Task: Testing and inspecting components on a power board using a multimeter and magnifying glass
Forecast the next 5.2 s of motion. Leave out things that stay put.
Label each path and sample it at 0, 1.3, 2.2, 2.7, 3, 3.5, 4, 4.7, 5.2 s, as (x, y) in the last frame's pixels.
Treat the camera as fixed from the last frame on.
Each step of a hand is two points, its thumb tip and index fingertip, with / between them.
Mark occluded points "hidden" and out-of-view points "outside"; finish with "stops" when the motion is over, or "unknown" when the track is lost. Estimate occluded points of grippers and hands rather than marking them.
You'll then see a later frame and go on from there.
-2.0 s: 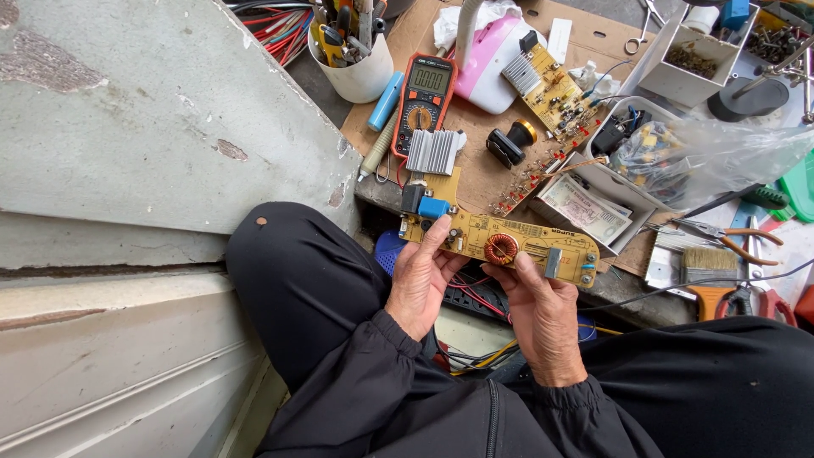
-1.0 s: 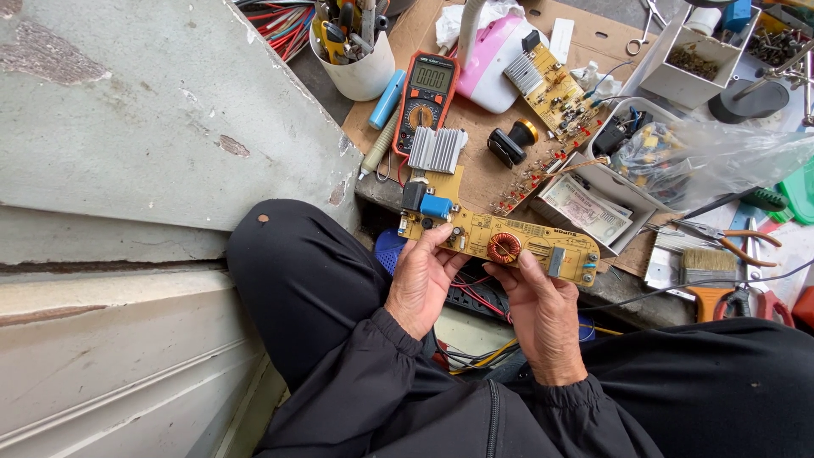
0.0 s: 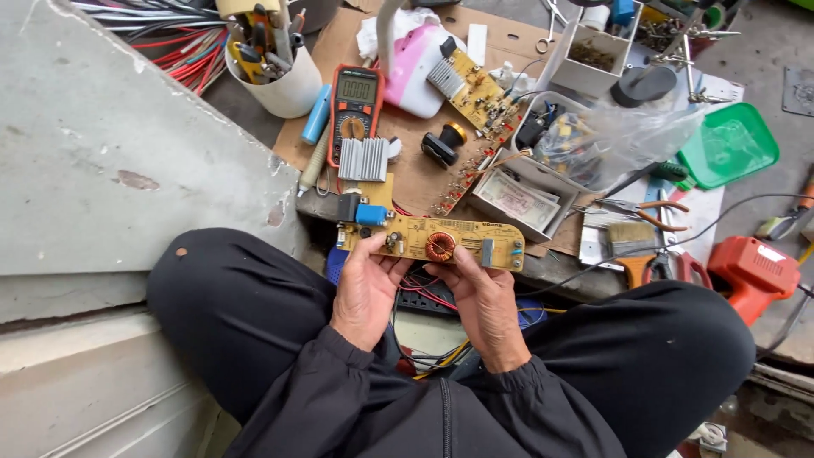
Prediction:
yellow L-shaped power board with heatsink and coil: (417, 232) (415, 234) (412, 235) (411, 237) (411, 236) (412, 232) (409, 226) (413, 224) (438, 227)
left hand: (384, 234)/(388, 223) (372, 236)/(382, 225) (369, 238)/(379, 225) (367, 239)/(377, 225) (366, 241)/(374, 224) (371, 241)/(375, 222) (372, 239)/(386, 230) (380, 239)/(387, 223) (399, 237)/(414, 231)
right hand: (462, 253)/(458, 237) (456, 256)/(452, 237) (455, 257)/(453, 235) (455, 258)/(454, 238) (456, 258)/(453, 237) (461, 254)/(450, 238) (464, 246)/(441, 241) (466, 244)/(443, 240) (494, 241)/(470, 238)

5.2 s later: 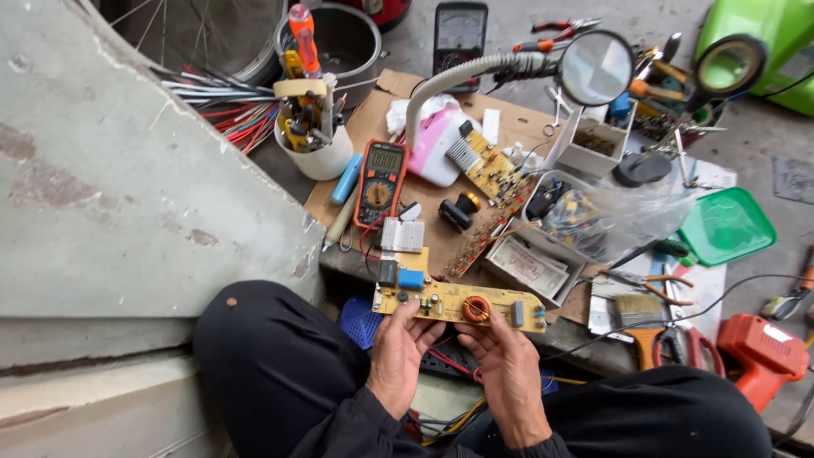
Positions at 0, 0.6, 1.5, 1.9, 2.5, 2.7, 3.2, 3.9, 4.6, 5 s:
yellow L-shaped power board with heatsink and coil: (448, 298) (525, 187) (512, 176) (505, 167) stops
small black box capacitor: hidden (375, 248) (381, 261) (409, 234) (437, 98) (398, 73) (377, 69) (369, 102) (327, 110) (355, 190)
red and black multimeter probes with leads: hidden (446, 363) (446, 363) (446, 363) (446, 363) (416, 335) (423, 342) (440, 325) (417, 331) (408, 341)
left hand: (411, 305)/(425, 300) (396, 282)/(386, 272) (390, 261)/(370, 264) (405, 230)/(396, 237) (421, 87)/(433, 86) (384, 57)/(399, 59) (371, 52)/(376, 46) (368, 72)/(377, 82) (319, 76)/(330, 74) (353, 148)/(360, 162)
right hand: (499, 314)/(476, 310) (570, 207)/(555, 202) (534, 198)/(515, 204) (617, 259)/(576, 272) (430, 325)/(428, 322) (413, 330)/(410, 313) (474, 304)/(454, 319) (448, 308)/(453, 301) (423, 317)/(430, 324) (405, 333)/(406, 343)

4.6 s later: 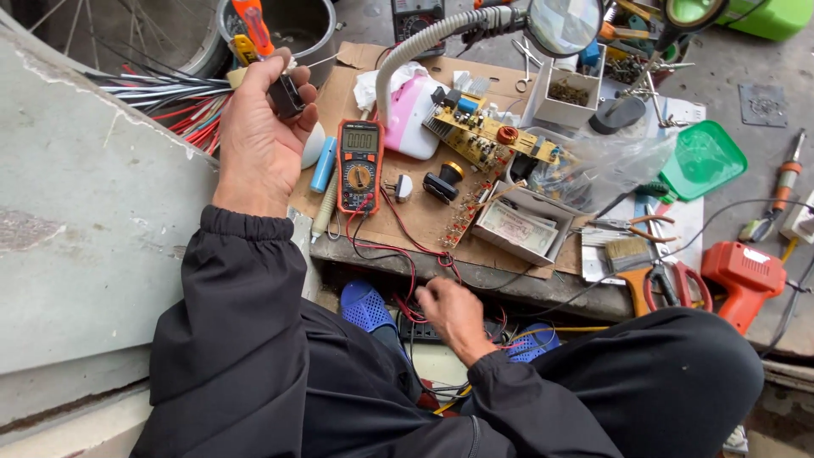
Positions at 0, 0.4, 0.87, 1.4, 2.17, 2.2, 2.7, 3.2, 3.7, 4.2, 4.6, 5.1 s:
small black box capacitor: (286, 95) (333, 185) (382, 248) (429, 307) (399, 318) (400, 320) (421, 332) (450, 351) (443, 365) (419, 268) stops
red and black multimeter probes with leads: (417, 305) (410, 315) (419, 262) (462, 297) (700, 295) (724, 291) (653, 276) (519, 342) (494, 291) (513, 267) (489, 277) (468, 282)
left hand: (270, 57)/(282, 52) (323, 137)/(333, 152) (451, 306)/(452, 308) (419, 262)/(452, 270) (380, 281)/(407, 287) (381, 283)/(408, 289) (415, 339)/(397, 331) (475, 351)/(475, 333) (469, 370)/(459, 367) (417, 268)/(429, 249) (410, 260)/(422, 248) (418, 267)/(424, 250)
right hand: (422, 293)/(430, 298) (405, 310)/(407, 319) (422, 263)/(413, 263) (458, 327)/(469, 267) (736, 258)/(726, 228) (764, 260)/(753, 224) (654, 239)/(629, 220) (517, 307)/(479, 312) (498, 291)/(483, 294) (513, 275)/(496, 262) (487, 289)/(470, 281) (464, 297)/(451, 291)

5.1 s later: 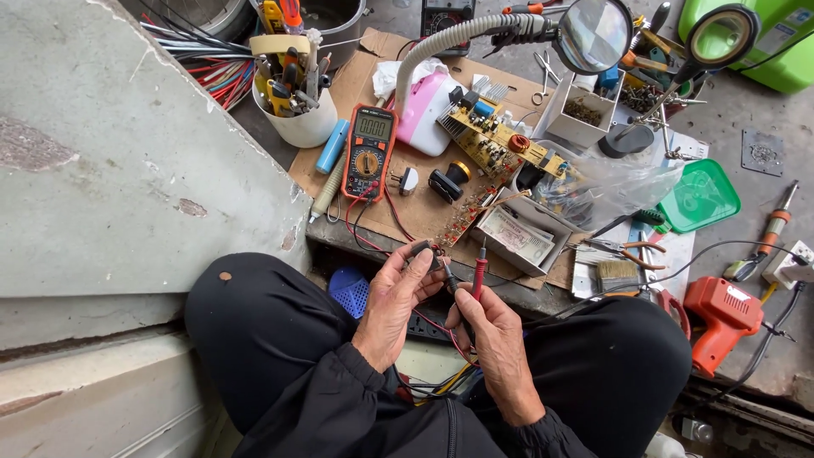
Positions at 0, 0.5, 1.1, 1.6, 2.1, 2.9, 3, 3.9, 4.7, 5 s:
small black box capacitor: (424, 254) (428, 258) (436, 259) (437, 261) (439, 264) (427, 264) stops
red and black multimeter probes with leads: (467, 282) (466, 282) (469, 281) (468, 281) (466, 283) (452, 289) stops

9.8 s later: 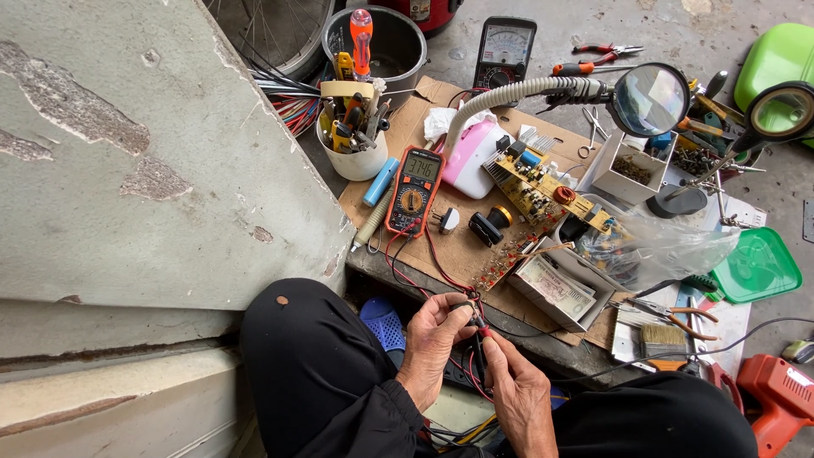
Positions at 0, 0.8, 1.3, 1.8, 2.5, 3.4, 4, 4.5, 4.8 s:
small black box capacitor: (460, 309) (461, 309) (462, 309) (463, 308) (459, 314) (498, 360) (492, 360) (495, 351) (516, 228)
red and black multimeter probes with leads: (482, 335) (483, 334) (483, 335) (490, 333) (468, 369) hidden hidden hidden hidden
left hand: (465, 313)/(465, 300) (467, 313)/(467, 300) (466, 313)/(467, 299) (465, 311)/(466, 298) (472, 336)/(459, 303) (504, 385)/(505, 333) (494, 384)/(508, 337) (500, 376)/(501, 337) (536, 251)/(521, 211)
right hand: (489, 347)/(480, 336) (490, 347)/(481, 336) (491, 347)/(482, 336) (498, 346)/(489, 335) (462, 386)/(465, 377) (510, 364)/(495, 353) (508, 359)/(492, 346) (514, 358)/(492, 339) (555, 252)/(541, 242)

